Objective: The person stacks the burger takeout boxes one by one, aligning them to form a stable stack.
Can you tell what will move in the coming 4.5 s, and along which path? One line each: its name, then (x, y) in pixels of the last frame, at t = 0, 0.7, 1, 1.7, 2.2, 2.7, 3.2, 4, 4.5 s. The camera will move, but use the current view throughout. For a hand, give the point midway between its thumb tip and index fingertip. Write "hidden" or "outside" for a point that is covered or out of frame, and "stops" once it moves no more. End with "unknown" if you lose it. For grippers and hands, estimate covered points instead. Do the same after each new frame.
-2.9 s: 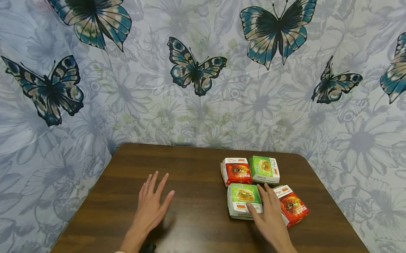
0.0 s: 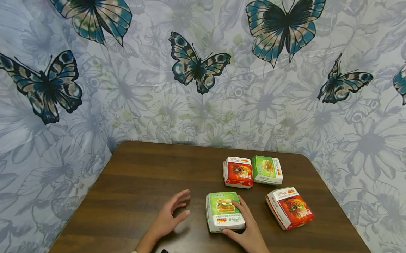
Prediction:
green and white burger box: (225, 212) (216, 215) (216, 215) (214, 216) stops
red and white burger box: (290, 207) (290, 207) (290, 207) (290, 207) (290, 207) (290, 207) (291, 207) (283, 203) (280, 202)
left hand: (188, 202) (201, 215) stops
right hand: (227, 216) (218, 220) (218, 220) (228, 213) (242, 207) (262, 204) (281, 204) (286, 205) unknown

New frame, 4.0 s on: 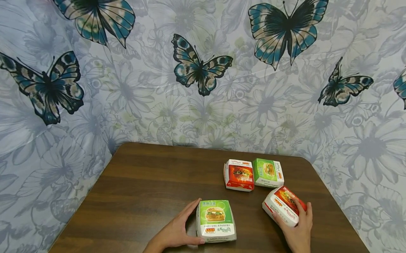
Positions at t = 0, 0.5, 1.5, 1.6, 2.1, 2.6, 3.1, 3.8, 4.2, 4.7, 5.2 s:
red and white burger box: (284, 207) (281, 205) (275, 203) (274, 202) (263, 201) (248, 205) (235, 210) (222, 216) stops

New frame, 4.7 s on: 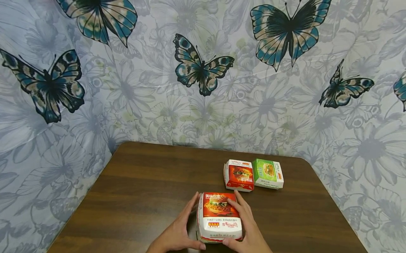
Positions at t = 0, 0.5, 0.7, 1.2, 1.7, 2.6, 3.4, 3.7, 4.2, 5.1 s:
red and white burger box: (239, 175) (239, 175) (239, 175) (239, 175) (237, 175) (235, 176) (240, 174) (242, 172) (241, 171) (233, 191)
right hand: (225, 218) (246, 198) (250, 191) (246, 184) (239, 181) (238, 180) (244, 180) (247, 178) (247, 178) (246, 200)

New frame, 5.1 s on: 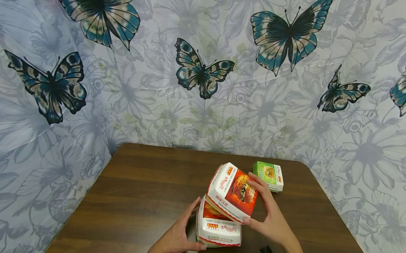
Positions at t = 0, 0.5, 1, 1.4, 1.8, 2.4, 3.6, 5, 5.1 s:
red and white burger box: (233, 193) (224, 207) stops
left hand: (202, 222) (202, 222) (199, 219) (196, 209) (198, 198) (204, 192) (211, 193) stops
right hand: (245, 202) (239, 215) (241, 212) (251, 199) (259, 179) (271, 179) (268, 181) (277, 179) (278, 179)

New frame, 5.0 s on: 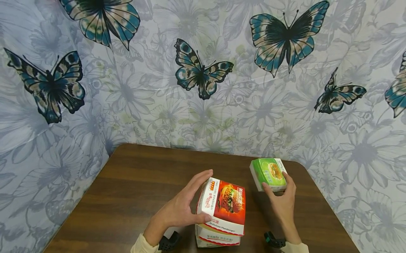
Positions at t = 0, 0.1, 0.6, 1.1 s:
green and white burger box: (269, 175) (269, 174) (266, 172) (254, 177)
right hand: (275, 179) (276, 179) (276, 179) (268, 184)

